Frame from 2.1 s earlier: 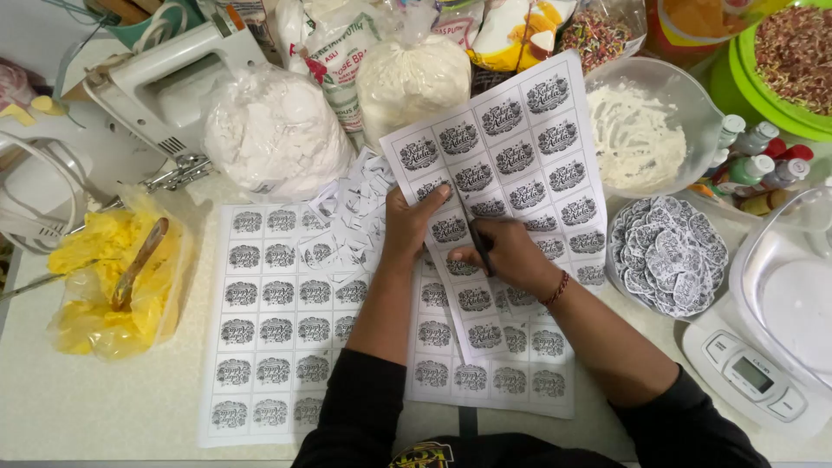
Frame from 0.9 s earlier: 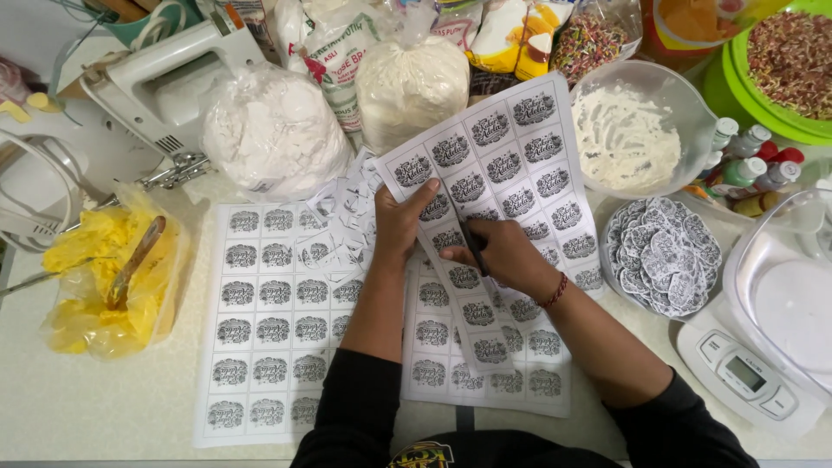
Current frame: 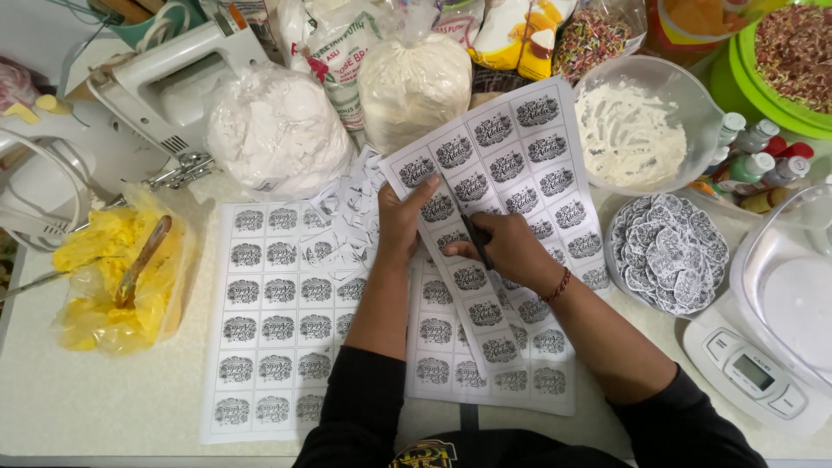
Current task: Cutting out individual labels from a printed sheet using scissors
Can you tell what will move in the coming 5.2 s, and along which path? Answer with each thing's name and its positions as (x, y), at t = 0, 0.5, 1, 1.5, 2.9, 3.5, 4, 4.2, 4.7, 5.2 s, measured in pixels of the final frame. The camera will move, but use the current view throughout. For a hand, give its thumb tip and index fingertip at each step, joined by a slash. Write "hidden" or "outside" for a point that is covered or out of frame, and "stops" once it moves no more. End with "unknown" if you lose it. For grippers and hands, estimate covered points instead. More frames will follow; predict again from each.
black-handled scissors: (473, 235) (473, 234) (473, 234) (469, 230) (463, 217) (490, 197) (576, 229) (569, 237) (565, 247) (601, 239)
printed label sheet: (504, 205) (512, 208) (518, 208) (515, 203) (523, 204) (501, 211) (501, 211) (501, 211) (506, 225) (441, 202)
long strip of labels: hidden hidden (464, 274) (465, 265) (464, 270) (460, 274) (477, 308) (498, 344) stops
left hand: (438, 182)/(427, 165) (449, 181)/(439, 165) (451, 182)/(443, 169) (438, 174)/(428, 160) (441, 173)/(433, 162) (417, 178)/(411, 164) (399, 192)/(394, 168) (414, 191)/(405, 161) (447, 181)/(443, 164) (338, 221)/(327, 212)
right hand: (445, 246)/(478, 250) (445, 248)/(475, 250) (445, 248)/(476, 246) (440, 246)/(471, 245) (436, 229)/(467, 231) (458, 221)/(471, 216) (536, 229)/(550, 206) (528, 236)/(542, 213) (523, 244)/(542, 219) (549, 218)/(610, 194)

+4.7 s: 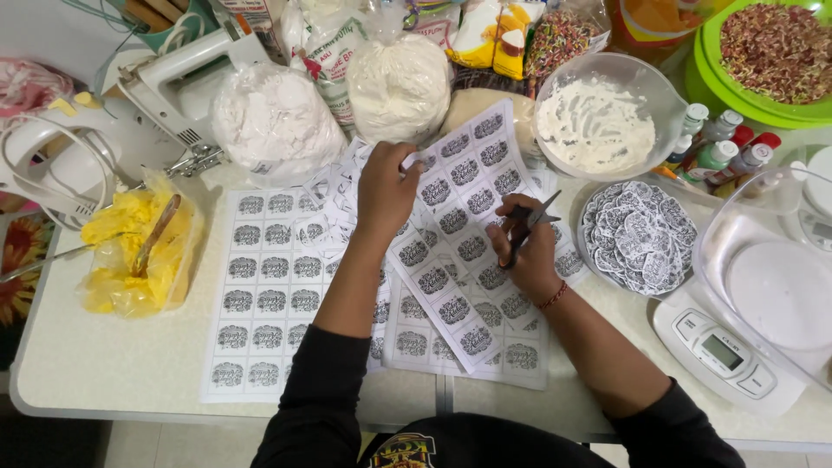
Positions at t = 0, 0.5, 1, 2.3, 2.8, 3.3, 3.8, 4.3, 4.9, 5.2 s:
black-handled scissors: (528, 226) (556, 216) (566, 202) (548, 191) (493, 224) (497, 217) (500, 215) stops
printed label sheet: (477, 208) (412, 184) (417, 170) (421, 130) (367, 146) (400, 151) (402, 152) (397, 148) (393, 143) (403, 143)
left hand: (420, 166)/(417, 152) (319, 199)/(310, 191) (316, 209)/(312, 211) (454, 191)/(455, 209) (429, 189)/(445, 205) (451, 198)/(462, 213) (451, 203)/(462, 216) (449, 207)/(458, 218) (446, 199)/(458, 216) (453, 197)/(464, 214)
right hand: (489, 224)/(507, 201) (508, 197)/(563, 174) (523, 201)/(556, 184) (508, 195)/(521, 197) (469, 247)/(473, 243) (478, 237)/(479, 241) (482, 230)/(480, 235) (481, 232)/(485, 236) stops

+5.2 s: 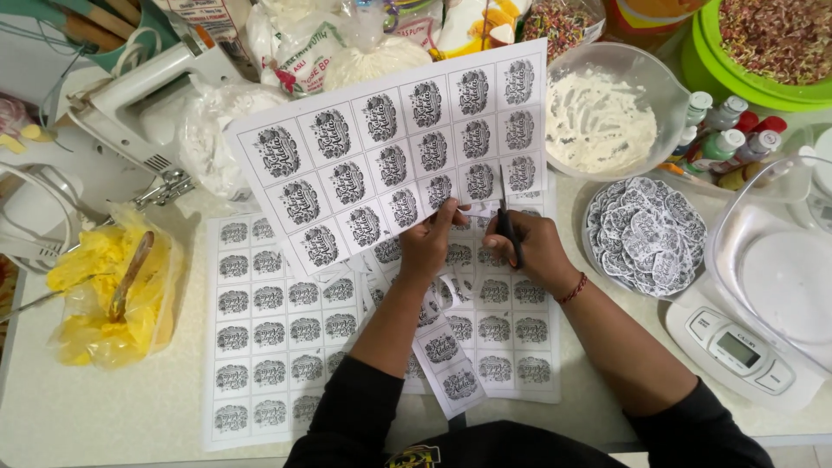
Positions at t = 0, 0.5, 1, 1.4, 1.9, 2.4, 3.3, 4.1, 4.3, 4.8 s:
black-handled scissors: (506, 220) (506, 218) (511, 214) (510, 212) (516, 213) (519, 211) (524, 206) (529, 202) (527, 202) (534, 204)
printed label sheet: (393, 153) (409, 142) (419, 147) (413, 148) (423, 153) (424, 152) (432, 155) (437, 158) (436, 158) (445, 151)
left hand: (452, 209)/(464, 226) (436, 185)/(449, 208) (439, 196)/(450, 217) (434, 199)/(443, 222) (439, 204)/(449, 224) (442, 205)/(449, 220) (460, 198)/(444, 243) (458, 211)/(456, 221) (457, 206)/(457, 218) (457, 212)/(440, 241)
right hand: (481, 239)/(489, 240) (479, 239)/(492, 237) (481, 230)/(486, 230) (482, 230)/(491, 229) (484, 226)/(493, 232) (485, 226)/(494, 230) (496, 218)/(504, 232) (498, 215)/(509, 230) stops

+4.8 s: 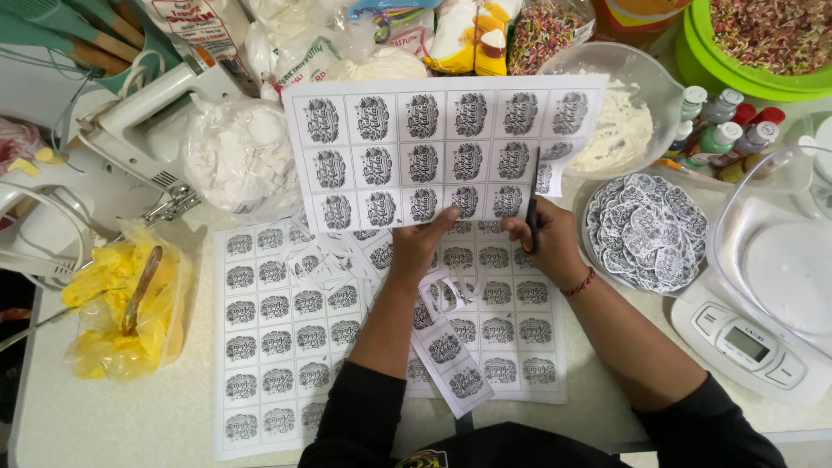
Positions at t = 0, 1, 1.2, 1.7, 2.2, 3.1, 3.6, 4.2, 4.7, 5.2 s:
black-handled scissors: (533, 205) (534, 202) (537, 202) (540, 200) (540, 199) (547, 195) (551, 194) stops
printed label sheet: (442, 157) (446, 162) (447, 163) (451, 164) (451, 165) (446, 169) (446, 172) stops
left hand: (456, 217)/(442, 246) (443, 207)/(433, 245) (455, 229)/(449, 229) (449, 233)/(451, 219) (441, 231)/(451, 218) (437, 224)/(459, 212) (442, 223)/(462, 212) (448, 223)/(463, 212) (455, 228)/(460, 214) (455, 238)/(444, 217)
right hand: (497, 218)/(512, 228) (503, 210)/(519, 231) (504, 209)/(519, 229) (510, 208)/(527, 226) (511, 205)/(528, 224) (515, 203)/(534, 224) (517, 198)/(539, 224) (517, 198)/(538, 223) (519, 200)/(539, 222) (524, 199)/(538, 221)

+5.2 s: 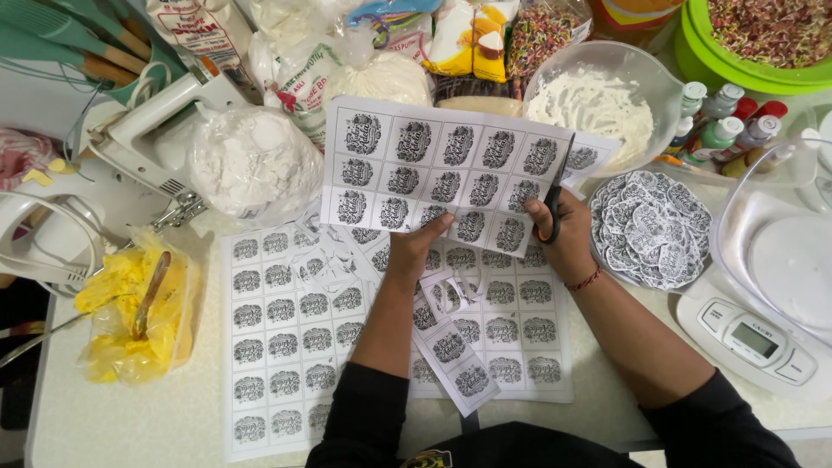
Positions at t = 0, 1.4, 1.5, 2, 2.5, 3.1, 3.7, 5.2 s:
black-handled scissors: (555, 192) (518, 215) (517, 217) (529, 211) (498, 236) (501, 229) (499, 226) (510, 217)
printed label sheet: (447, 178) (405, 161) (406, 162) (397, 159) (387, 158) (404, 161) (404, 158) (429, 167)
short strip of labels: (581, 165) (553, 180) stops
left hand: (457, 240)/(445, 218) (434, 209)/(436, 230) (429, 206)/(443, 222) (436, 218)/(443, 238) (435, 213)/(441, 231) (454, 235)/(451, 248) (456, 235)/(452, 245) (461, 245)/(450, 237)
right hand: (523, 199)/(537, 220) (488, 230)/(493, 234) (482, 234)/(491, 232) (495, 223)/(496, 203) (480, 258)/(488, 257) (484, 250)/(486, 251) (482, 250)/(489, 250) (484, 239)/(496, 240)

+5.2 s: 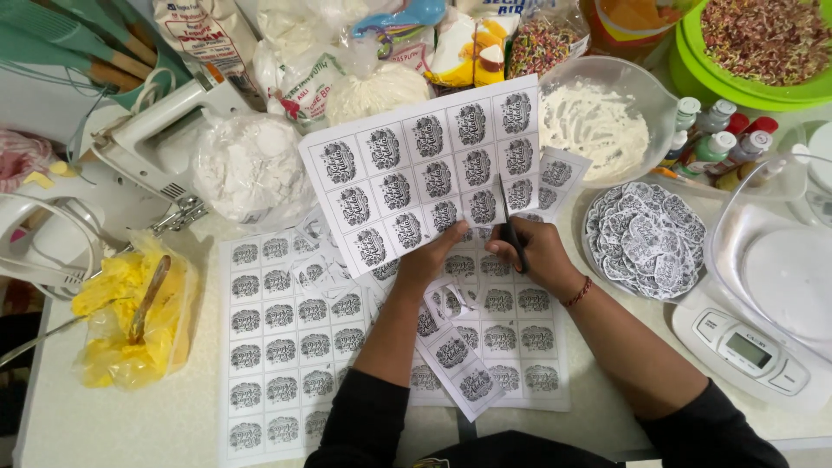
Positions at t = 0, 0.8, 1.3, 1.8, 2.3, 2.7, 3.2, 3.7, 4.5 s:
black-handled scissors: (510, 225) (511, 221) (516, 220) (520, 217) (523, 215) (528, 215) (529, 214) (534, 211) (542, 209)
printed label sheet: (430, 174) (436, 174) (442, 177) (448, 178) (453, 183) (459, 188) (463, 192) (470, 196) (465, 201)
left hand: (461, 252)/(450, 244) (464, 254)/(452, 236) (468, 257)/(454, 235) (470, 260)/(455, 234) (486, 260)/(469, 233) (492, 255)/(479, 238) (495, 235)/(479, 235) (509, 234)/(485, 226) (488, 237)/(474, 242)
right hand: (484, 246)/(495, 247) (487, 239)/(502, 242) (488, 239)/(508, 250) (492, 235)/(511, 247) (494, 233)/(513, 246) (496, 231)/(520, 244) (494, 229)/(520, 244) (501, 222)/(524, 239) (513, 215)/(532, 235)

